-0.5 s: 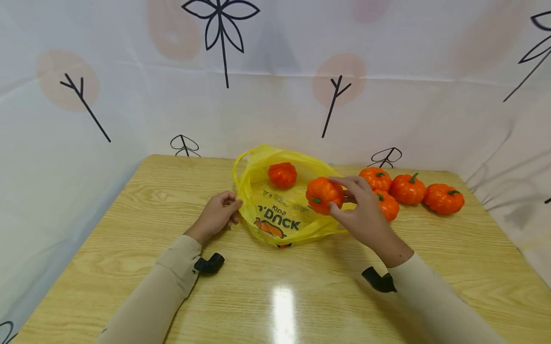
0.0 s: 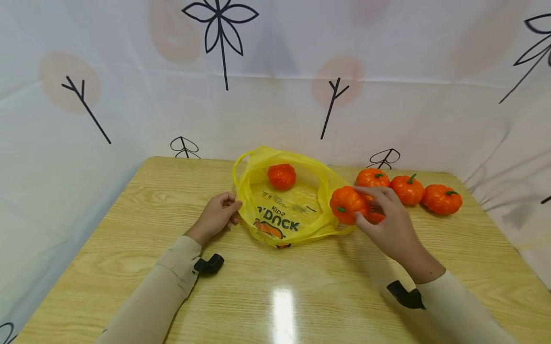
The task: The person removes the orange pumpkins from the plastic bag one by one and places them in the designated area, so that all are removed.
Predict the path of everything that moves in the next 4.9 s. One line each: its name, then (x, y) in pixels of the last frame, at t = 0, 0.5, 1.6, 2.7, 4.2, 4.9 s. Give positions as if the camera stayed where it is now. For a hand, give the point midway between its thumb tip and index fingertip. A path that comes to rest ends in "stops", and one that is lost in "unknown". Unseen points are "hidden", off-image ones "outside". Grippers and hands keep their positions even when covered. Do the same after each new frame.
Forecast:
orange pumpkin: (349, 204) (369, 214) (417, 220) stops
right hand: (364, 203) (386, 212) (437, 215) (442, 211) (425, 198) (365, 188)

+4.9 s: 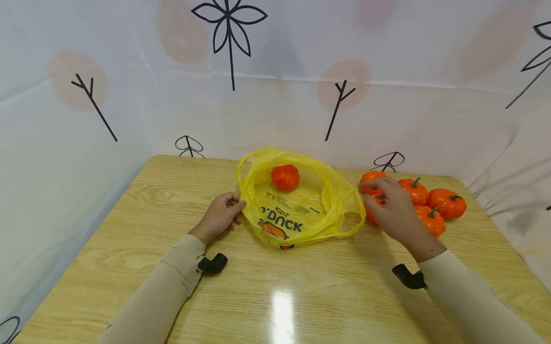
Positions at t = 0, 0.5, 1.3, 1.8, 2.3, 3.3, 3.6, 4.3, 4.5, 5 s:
right hand: (370, 191) (330, 183) (296, 168) (289, 169) (288, 173) (289, 179) (288, 179) (288, 184) stops

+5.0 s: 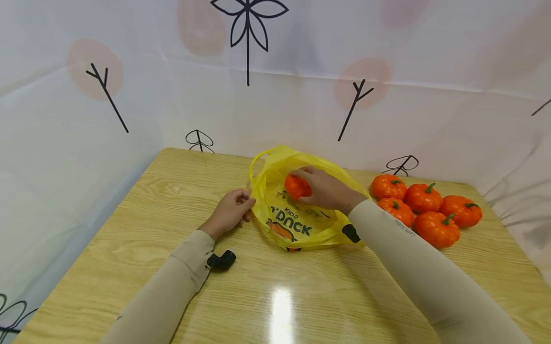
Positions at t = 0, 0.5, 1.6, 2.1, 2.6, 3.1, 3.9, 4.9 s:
orange pumpkin: (298, 186) (298, 189) (312, 195) (325, 200) (342, 204) (362, 211) (379, 227) (388, 236)
right hand: (301, 187) (301, 191) (319, 197) (333, 201) (350, 206) (372, 216) (389, 228) (398, 237)

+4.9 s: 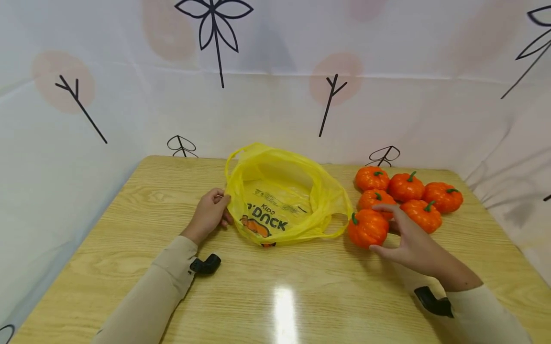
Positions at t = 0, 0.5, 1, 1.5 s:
right hand: (379, 229) (382, 231) (384, 230) (389, 234)

